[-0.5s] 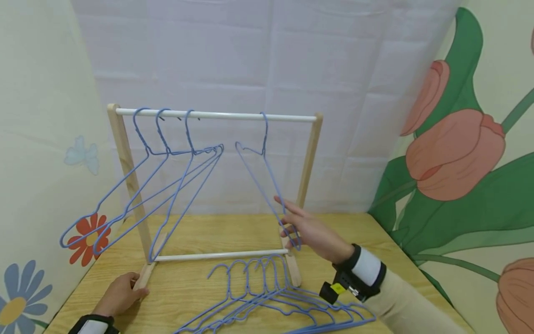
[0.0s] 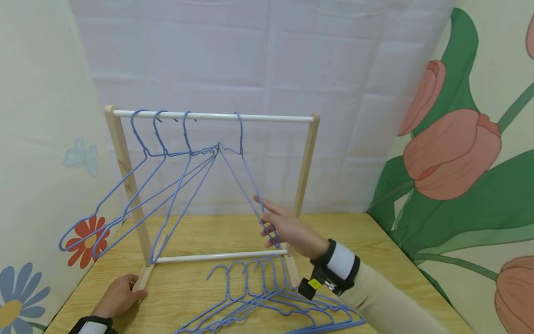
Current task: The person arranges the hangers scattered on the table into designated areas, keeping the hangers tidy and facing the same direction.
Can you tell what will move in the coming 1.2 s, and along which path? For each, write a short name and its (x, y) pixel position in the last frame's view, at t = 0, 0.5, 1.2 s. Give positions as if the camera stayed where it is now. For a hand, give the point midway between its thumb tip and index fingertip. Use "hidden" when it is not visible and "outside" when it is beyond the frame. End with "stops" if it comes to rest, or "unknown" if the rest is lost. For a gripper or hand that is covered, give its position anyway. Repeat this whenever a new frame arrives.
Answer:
blue wire hanger: (246, 184) (235, 184) (223, 185)
right hand: (270, 206) (254, 209) (242, 212)

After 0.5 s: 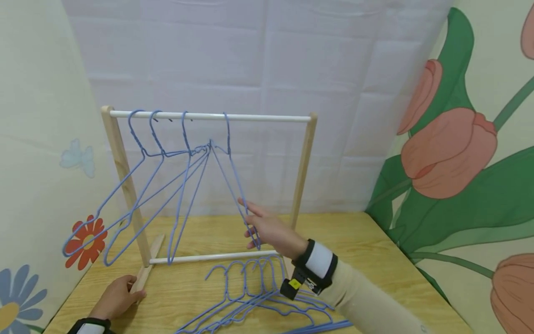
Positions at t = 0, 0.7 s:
blue wire hanger: (234, 184) (222, 185)
right hand: (253, 209) (241, 212)

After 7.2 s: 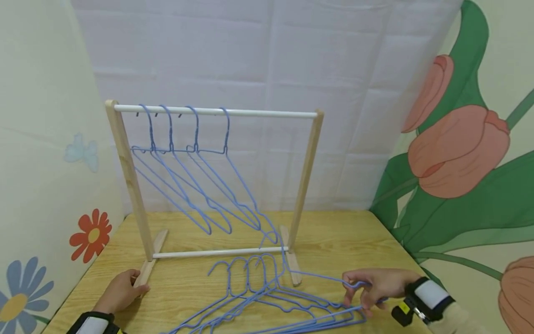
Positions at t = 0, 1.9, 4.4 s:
blue wire hanger: (292, 292) (313, 240) (241, 177)
right hand: (369, 299) (380, 255) (281, 209)

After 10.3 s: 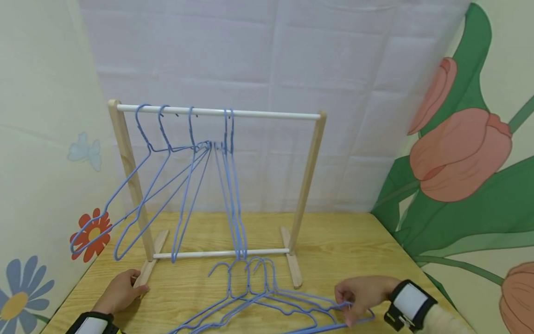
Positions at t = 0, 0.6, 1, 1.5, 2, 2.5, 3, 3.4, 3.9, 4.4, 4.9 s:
blue wire hanger: (282, 310) (280, 302) (278, 300) (277, 298) (278, 293) (289, 275) (297, 244) (300, 229) (300, 198) (285, 176) (270, 172)
right hand: (357, 315) (361, 315) (359, 314) (349, 296) (347, 299) (356, 289) (358, 272) (356, 263) (344, 241) (321, 224) (295, 211)

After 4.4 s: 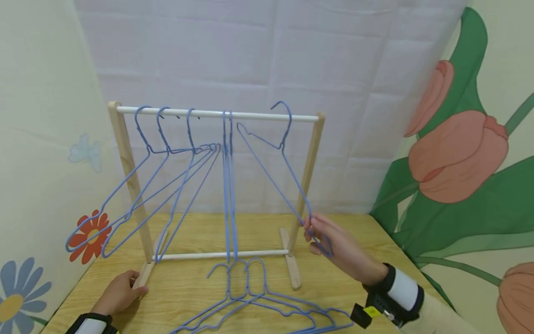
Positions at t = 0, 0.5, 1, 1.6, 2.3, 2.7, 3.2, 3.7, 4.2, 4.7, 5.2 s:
blue wire hanger: (284, 176) (270, 172) (263, 180) (253, 186) (251, 186) (247, 189) stops
right hand: (319, 224) (294, 211) (281, 212) (268, 220) (273, 220) (292, 215) (312, 221) (328, 238) (332, 270) (337, 298) (336, 311)

